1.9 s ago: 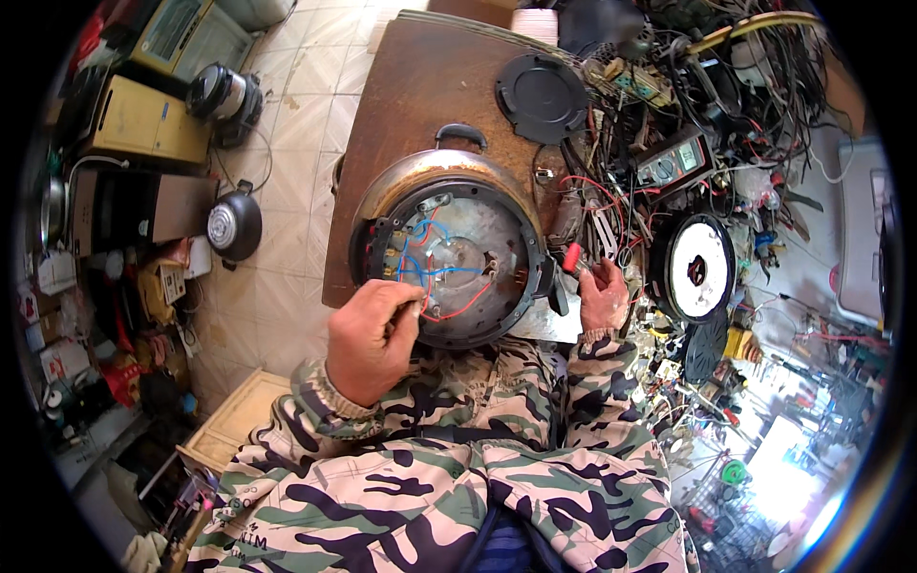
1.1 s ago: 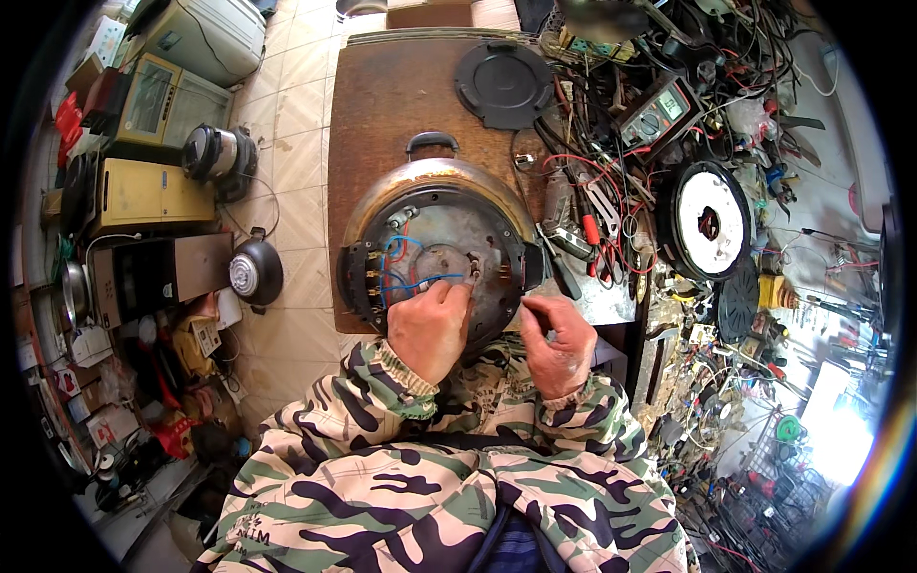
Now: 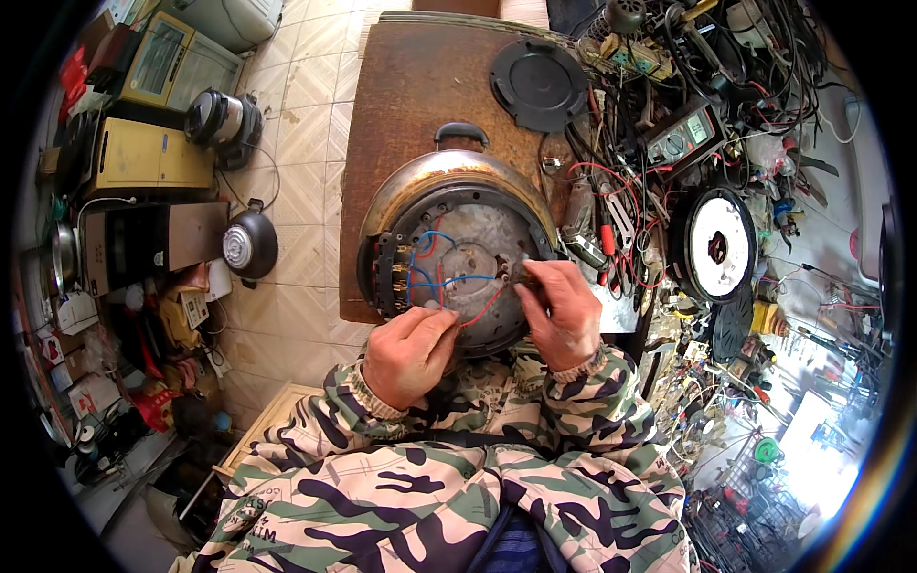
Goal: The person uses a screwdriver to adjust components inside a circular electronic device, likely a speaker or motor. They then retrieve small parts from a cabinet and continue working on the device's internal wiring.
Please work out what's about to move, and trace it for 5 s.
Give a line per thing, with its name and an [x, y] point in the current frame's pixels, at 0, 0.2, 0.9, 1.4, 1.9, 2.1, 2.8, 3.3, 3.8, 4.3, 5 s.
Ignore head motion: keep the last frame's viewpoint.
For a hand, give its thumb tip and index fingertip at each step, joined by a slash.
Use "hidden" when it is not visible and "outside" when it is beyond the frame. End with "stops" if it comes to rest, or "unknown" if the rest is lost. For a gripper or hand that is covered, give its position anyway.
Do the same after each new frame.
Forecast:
left hand: [450, 327]/[453, 315] [438, 325]/[438, 312] [398, 301]/[404, 277] [406, 297]/[410, 278] [406, 295]/[406, 279] [390, 304]/[386, 284] [416, 461]/[391, 465] [478, 468]/[459, 476] [452, 458]/[445, 463] [411, 384]/[407, 384] [398, 387]/[397, 388]
right hand: [523, 291]/[530, 264] [559, 310]/[575, 332] [527, 341]/[540, 357] [519, 346]/[531, 358] [540, 337]/[545, 329] [518, 351]/[527, 348] [517, 352]/[506, 344] [502, 351]/[491, 345] [458, 357]/[453, 352] [430, 337]/[427, 332] [356, 326]/[354, 321]

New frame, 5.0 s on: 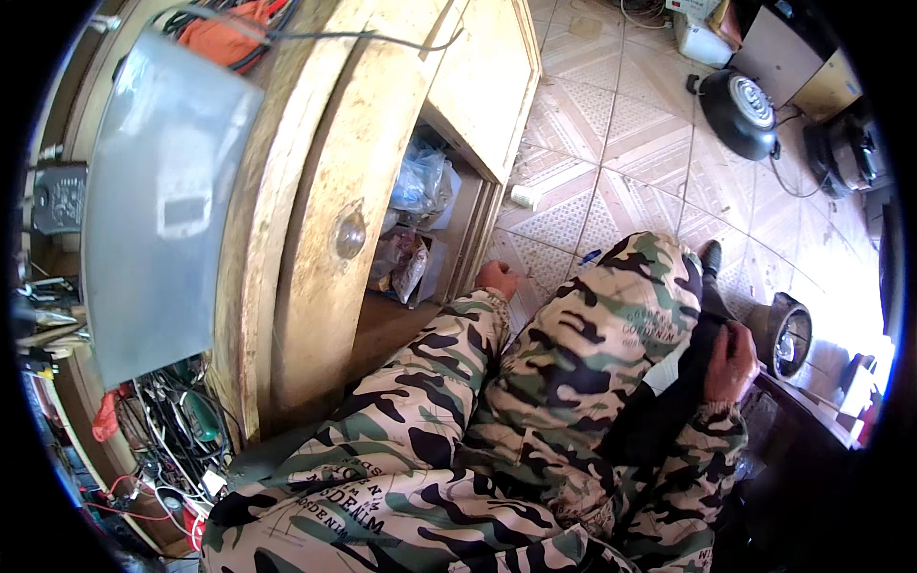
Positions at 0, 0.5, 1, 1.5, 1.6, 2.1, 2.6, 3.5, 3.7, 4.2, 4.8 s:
translucent plastic bag of small parts: [387, 261] [387, 261] [387, 261] [387, 261] [387, 261] [387, 261] [387, 261] [387, 261] [387, 261] [360, 249] [394, 252]
plastic bag with blue packaging: [420, 182] [420, 182] [420, 182] [409, 171] [409, 170] [368, 197] [381, 188] [413, 176] stops
left hand: [510, 274]/[504, 267] [383, 210]/[379, 218] [405, 286]/[405, 288] [383, 220]/[375, 224] [378, 208]/[364, 210] [327, 247]/[348, 242] [333, 232]/[349, 223] [373, 288]/[374, 285] [350, 268]/[353, 264] [358, 261]/[361, 257] [327, 235]/[332, 230]
right hand: [727, 331]/[730, 325] [747, 346]/[749, 343] [753, 343]/[757, 338] [749, 343]/[751, 339] [748, 340]/[750, 336] [746, 341]/[748, 335] [748, 351]/[751, 345] stops

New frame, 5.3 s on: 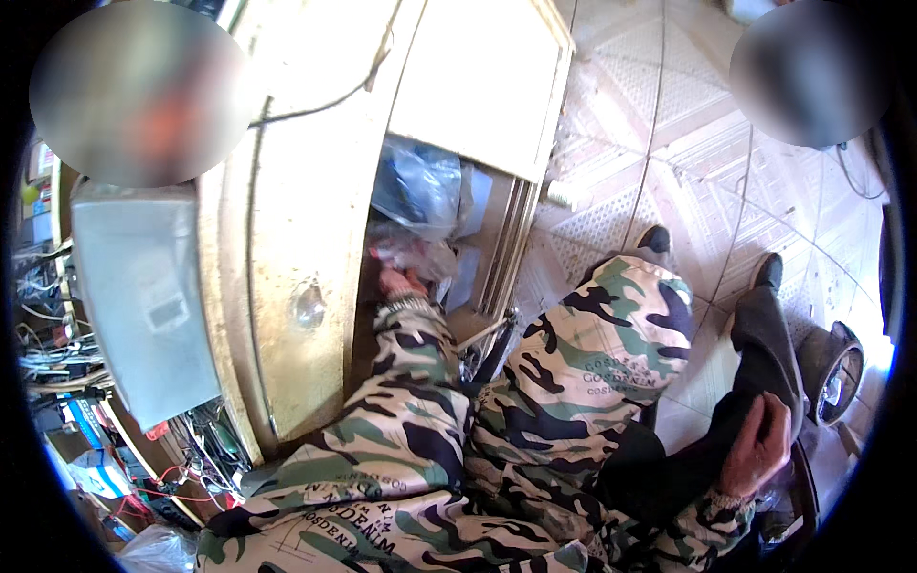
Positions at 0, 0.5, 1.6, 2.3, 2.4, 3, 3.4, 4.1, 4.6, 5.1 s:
translucent plastic bag of small parts: [413, 255] [490, 265] [512, 571] outside outside outside [505, 572] [506, 554] [503, 546] [510, 538]
left hand: [376, 259]/[382, 252] [445, 278]/[454, 265] [506, 552]/[527, 533] [405, 522]/[429, 505] [407, 523]/[430, 508] outside [495, 532]/[521, 529] [543, 560]/[575, 560] [530, 527]/[555, 527] [526, 531]/[540, 528]
right hand: [765, 404]/[768, 397] [701, 397]/[710, 392] outside outside outside outside outside outside outside outside

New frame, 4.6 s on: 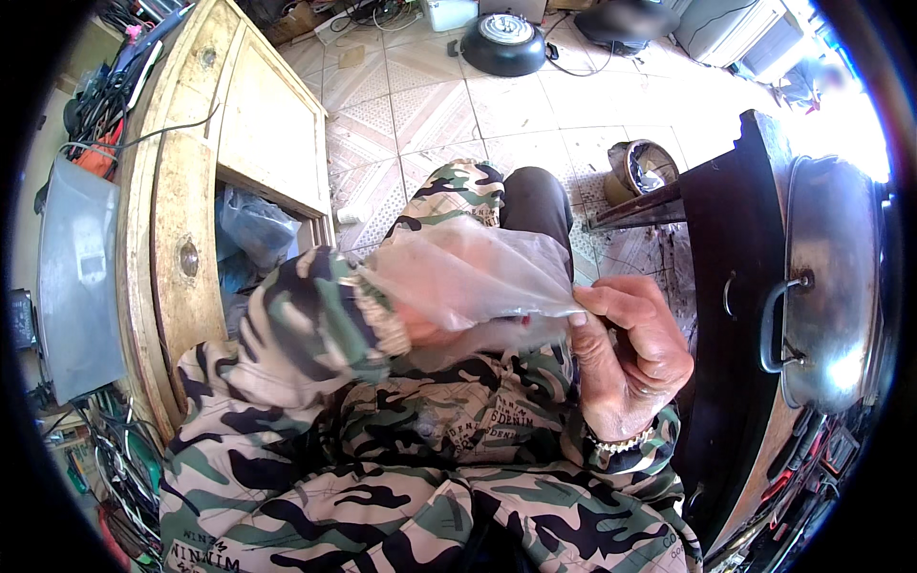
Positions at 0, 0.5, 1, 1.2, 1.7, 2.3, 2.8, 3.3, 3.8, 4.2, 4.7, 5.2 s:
translucent plastic bag of small parts: [480, 289] [489, 322] [481, 319] [478, 314] [482, 299] [490, 288] [487, 289] [478, 296] [473, 289] [473, 299] [500, 318] [499, 328]
small metal component: hidden hidden hidden hidden hidden hidden hidden [430, 251] [413, 223] [397, 233] hidden hidden
left hand: [496, 313]/[515, 302] [510, 360]/[518, 350] [514, 306]/[512, 301] [495, 295]/[496, 291] [500, 298]/[511, 286] [502, 281]/[498, 260] [499, 293]/[500, 279] [416, 257]/[434, 223] [381, 210]/[393, 213] [362, 208]/[375, 205] [461, 331]/[456, 258] [472, 251]/[454, 253]
right hand: [573, 312]/[582, 298] [565, 337]/[578, 321] [555, 335]/[564, 318] [541, 336]/[547, 321] [538, 316]/[541, 305] [511, 321]/[529, 296] [530, 319]/[532, 304] [542, 307]/[545, 294] [538, 314]/[540, 301] [544, 320]/[545, 309] [580, 328]/[578, 328] [580, 323]/[583, 331]

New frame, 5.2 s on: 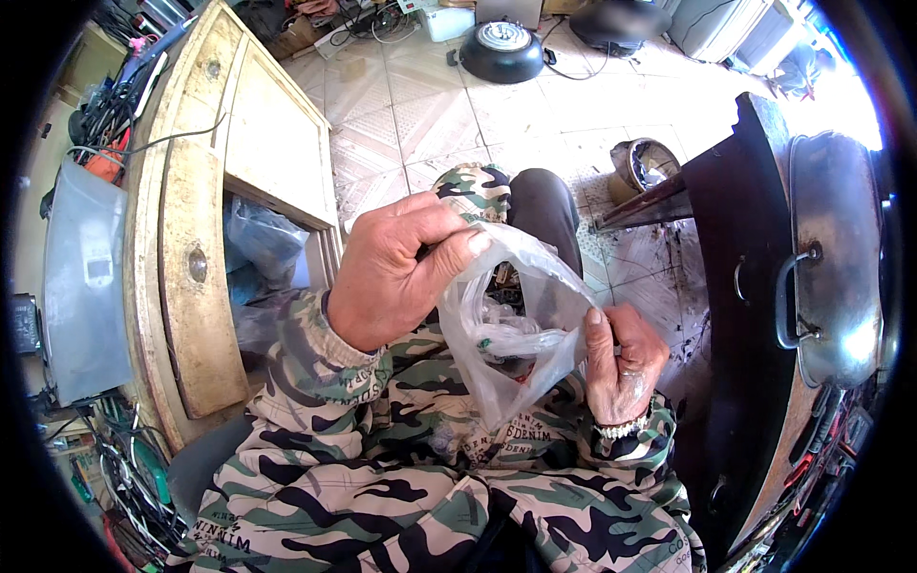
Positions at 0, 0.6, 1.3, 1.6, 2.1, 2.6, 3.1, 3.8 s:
translucent plastic bag of small parts: [513, 322] [524, 296] [519, 308] [510, 300] [515, 322] [520, 323] [524, 340] [532, 310]
left hand: [481, 243]/[463, 246] [502, 297]/[468, 303] [490, 316]/[478, 310] [488, 330]/[472, 321] [486, 361]/[463, 341] [493, 355]/[472, 338] [479, 353]/[458, 343] [558, 404]/[582, 368]
right hand: [594, 312]/[596, 321] [499, 347]/[498, 310] [490, 369]/[492, 341] [474, 343]/[469, 320] [489, 356]/[472, 339] [517, 374]/[503, 334] [606, 422]/[606, 400] [598, 403]/[606, 382]

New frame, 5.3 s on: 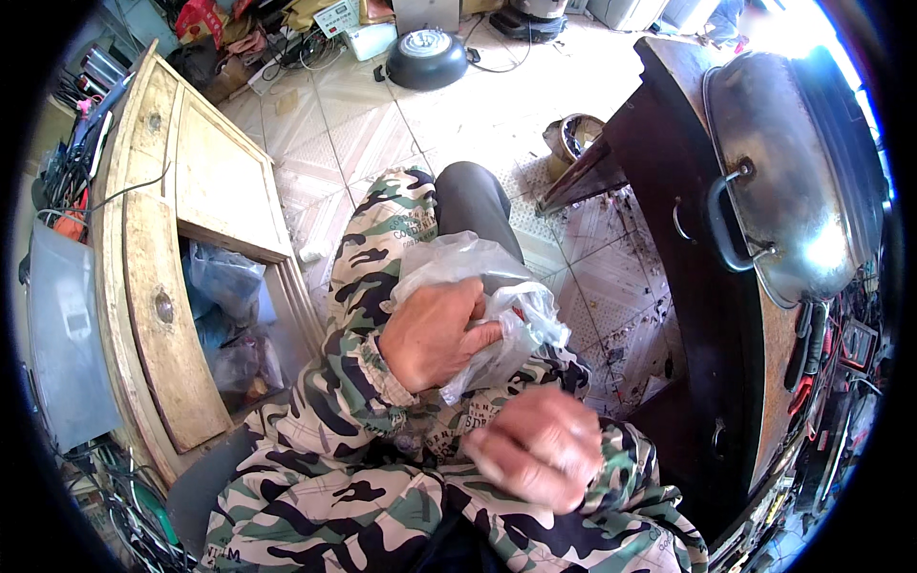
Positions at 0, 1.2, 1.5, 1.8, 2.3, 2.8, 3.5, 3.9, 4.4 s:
translucent plastic bag of small parts: [484, 301] [482, 322] [479, 341] [479, 352] [482, 364] [458, 349] [451, 341] [484, 330] [468, 293]
small metal component: hidden hidden hidden hidden hidden hidden hidden [449, 348] [305, 262]
left hand: [503, 334]/[484, 313] [292, 297]/[255, 236] [483, 451]/[510, 438] [457, 402]/[459, 387] [479, 382]/[489, 359] [461, 336]/[458, 326] [287, 294]/[295, 271] [461, 362]/[469, 289] [315, 284]/[328, 223]
right hand: [485, 426]/[487, 415] [584, 380]/[582, 361] [534, 428]/[566, 413] [538, 439]/[578, 423] [531, 500]/[582, 434] [516, 484]/[564, 429] [521, 408]/[511, 289] [514, 296]/[494, 288] [454, 285]/[447, 276]

